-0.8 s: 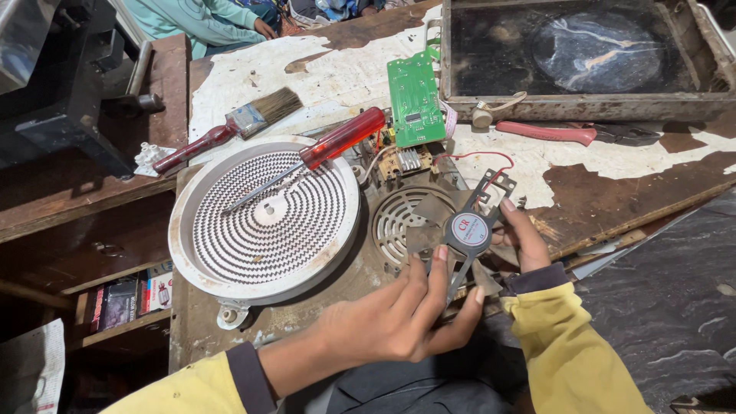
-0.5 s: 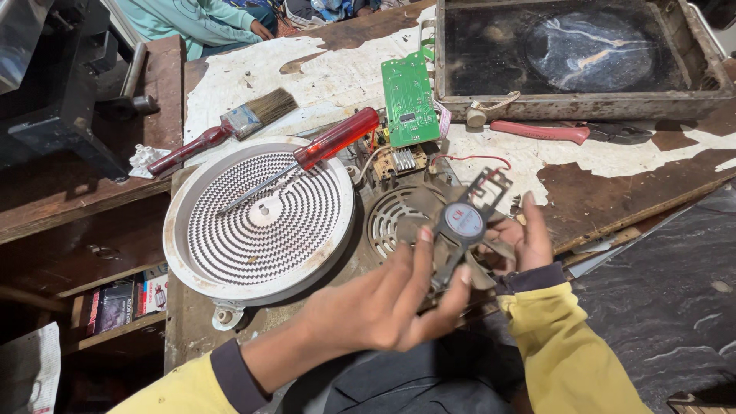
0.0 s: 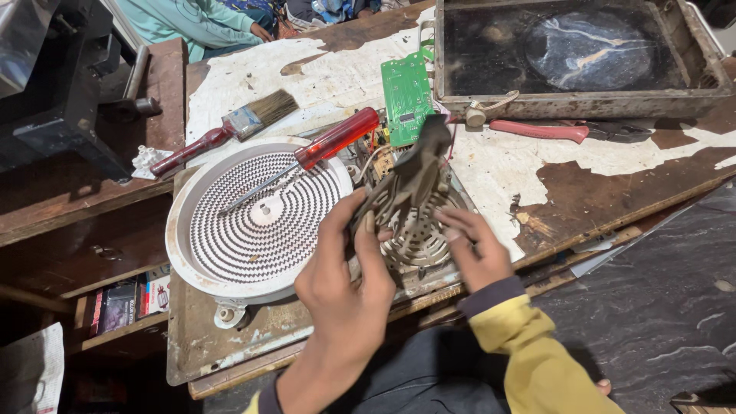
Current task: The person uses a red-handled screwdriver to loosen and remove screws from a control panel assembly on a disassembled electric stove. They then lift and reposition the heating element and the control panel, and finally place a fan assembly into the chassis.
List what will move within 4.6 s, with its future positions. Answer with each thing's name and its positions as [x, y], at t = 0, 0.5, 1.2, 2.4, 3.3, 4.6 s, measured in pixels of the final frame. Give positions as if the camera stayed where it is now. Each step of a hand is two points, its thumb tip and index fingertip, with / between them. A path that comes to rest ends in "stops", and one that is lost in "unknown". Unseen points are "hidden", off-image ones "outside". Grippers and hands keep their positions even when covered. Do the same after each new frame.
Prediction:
black cooling fan assembly with round label: [403, 190] [397, 198] [410, 207] [413, 205] [414, 209] [416, 214]
left hand: [363, 226]/[355, 195] [351, 252]/[352, 216] [393, 266]/[399, 231] [392, 262]/[404, 224] [386, 276]/[406, 237] [386, 283]/[390, 226]
right hand: [458, 234]/[450, 214] [445, 249]/[442, 220] [471, 197]/[467, 188] [452, 211]/[443, 187] [453, 213]/[443, 195] [456, 210]/[446, 184]

